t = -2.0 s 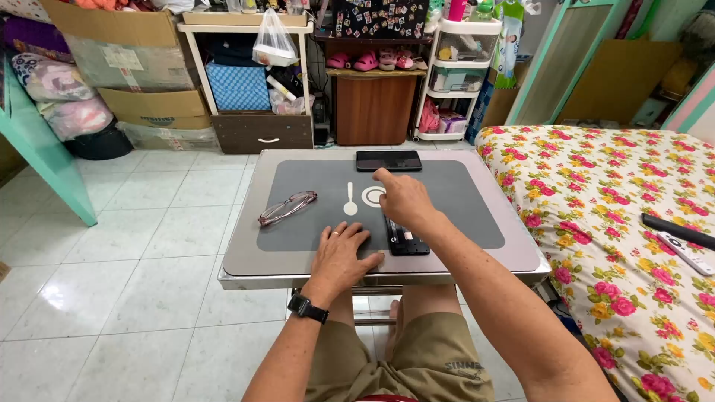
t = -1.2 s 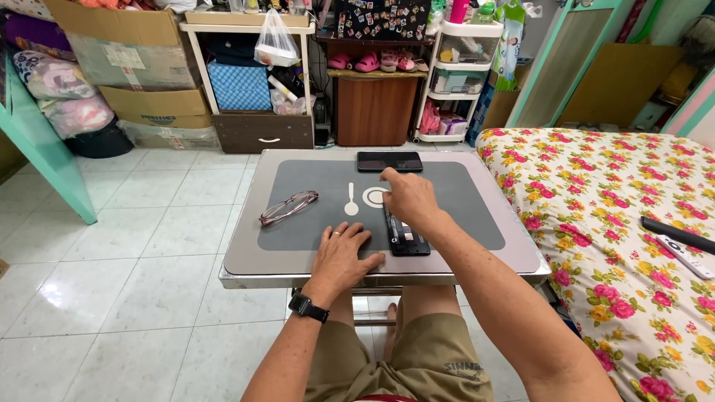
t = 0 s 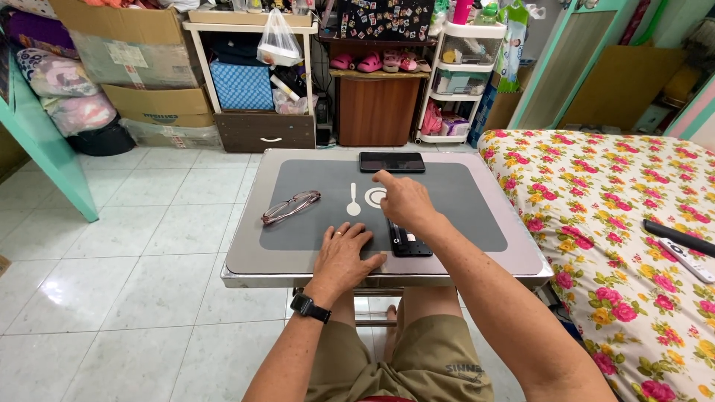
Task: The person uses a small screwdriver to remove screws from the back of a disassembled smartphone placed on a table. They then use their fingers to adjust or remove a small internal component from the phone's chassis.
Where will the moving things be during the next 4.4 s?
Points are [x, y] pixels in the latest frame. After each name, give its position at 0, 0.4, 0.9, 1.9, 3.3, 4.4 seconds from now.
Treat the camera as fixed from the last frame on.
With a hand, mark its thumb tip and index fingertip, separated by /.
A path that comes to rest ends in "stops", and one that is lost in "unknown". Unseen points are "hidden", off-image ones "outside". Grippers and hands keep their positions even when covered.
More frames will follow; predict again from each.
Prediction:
left hand: [386, 256]/[372, 235] [384, 257]/[372, 235] [386, 255]/[372, 235] [388, 255]/[372, 236] [385, 254]/[376, 234] [407, 268]/[402, 245]
right hand: [389, 200]/[376, 181] [385, 202]/[370, 183] [390, 201]/[378, 178] [391, 198]/[385, 184] [397, 182]/[390, 180] [397, 190]/[387, 179]

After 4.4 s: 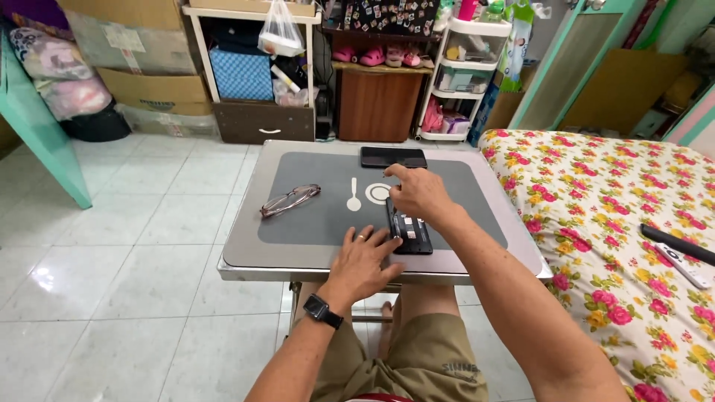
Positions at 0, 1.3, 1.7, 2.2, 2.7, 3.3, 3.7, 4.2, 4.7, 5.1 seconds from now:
left hand: [404, 267]/[400, 244] [408, 296]/[405, 245] [404, 293]/[404, 244] stops

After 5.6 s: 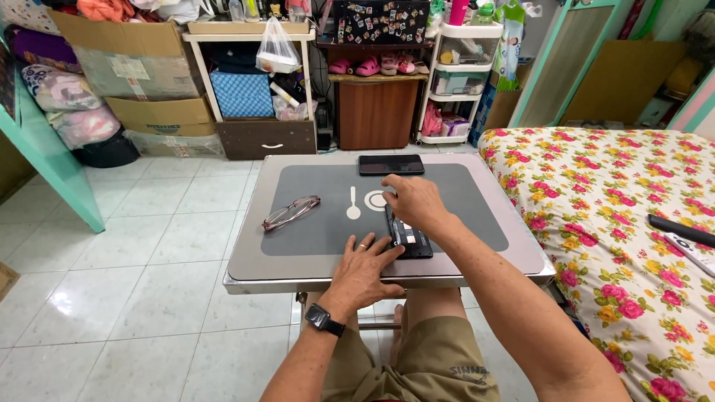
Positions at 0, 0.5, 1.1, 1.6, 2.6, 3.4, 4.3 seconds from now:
right hand: [389, 193]/[383, 184] [391, 193]/[385, 186] [387, 198]/[374, 186] [389, 197]/[372, 186] [392, 201]/[379, 183] [391, 203]/[396, 202] [387, 206]/[372, 185]

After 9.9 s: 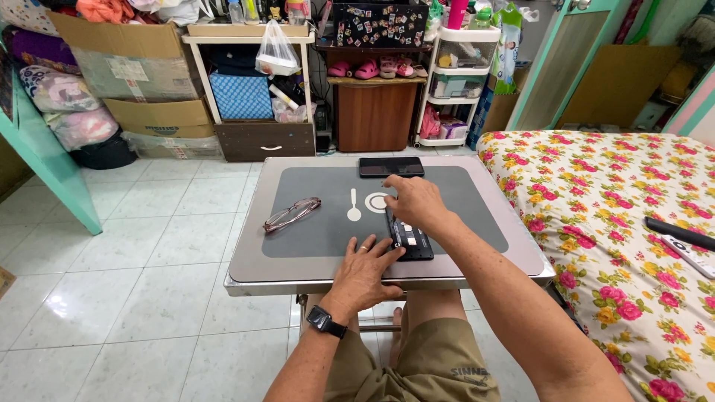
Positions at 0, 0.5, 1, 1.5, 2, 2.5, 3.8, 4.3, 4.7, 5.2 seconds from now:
small gold precision screwdriver: [394, 213] [396, 213] [395, 214] [398, 210] [405, 194] [405, 204] hidden [453, 188] stops
left hand: [400, 294]/[403, 252] [400, 294]/[404, 251] [399, 294]/[406, 251] [391, 295]/[406, 251] [381, 284]/[399, 253] [393, 283]/[394, 262] [408, 256]/[407, 249] stops
right hand: [391, 197]/[386, 184] [392, 196]/[385, 184] [394, 195]/[385, 182] [392, 199]/[382, 185] [401, 186]/[389, 182] [401, 211]/[387, 193] [467, 179]/[467, 176] [449, 181]/[454, 168] [445, 184]/[449, 167] [443, 185]/[447, 168]

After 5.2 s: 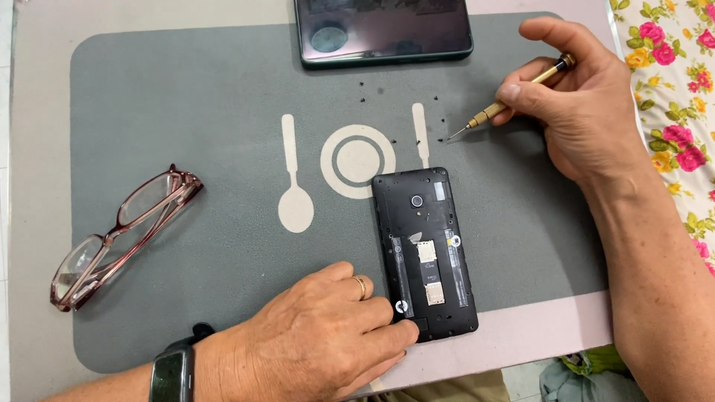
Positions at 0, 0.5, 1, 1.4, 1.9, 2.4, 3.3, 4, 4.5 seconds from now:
small gold precision screwdriver: [509, 98] [510, 97] [521, 92] [526, 121] [554, 203] [539, 252] [536, 267] stops
tiny black screw: [440, 140] [445, 138] [463, 125] [469, 149] [492, 239] [469, 301] [468, 316] [474, 327] [468, 322]
left hand: [409, 345]/[392, 337] [407, 344]/[398, 335] [402, 351]/[395, 335] [394, 345]/[407, 318] [404, 325]/[403, 294] [407, 322]/[411, 299] stops
right hand: [501, 90]/[522, 30] [501, 90]/[518, 28] [520, 67]/[530, 22] [533, 97]/[540, 62] [572, 186]/[587, 161] [542, 236]/[569, 201] [532, 254]/[563, 212] [536, 259]/[571, 223] [539, 259]/[574, 221]

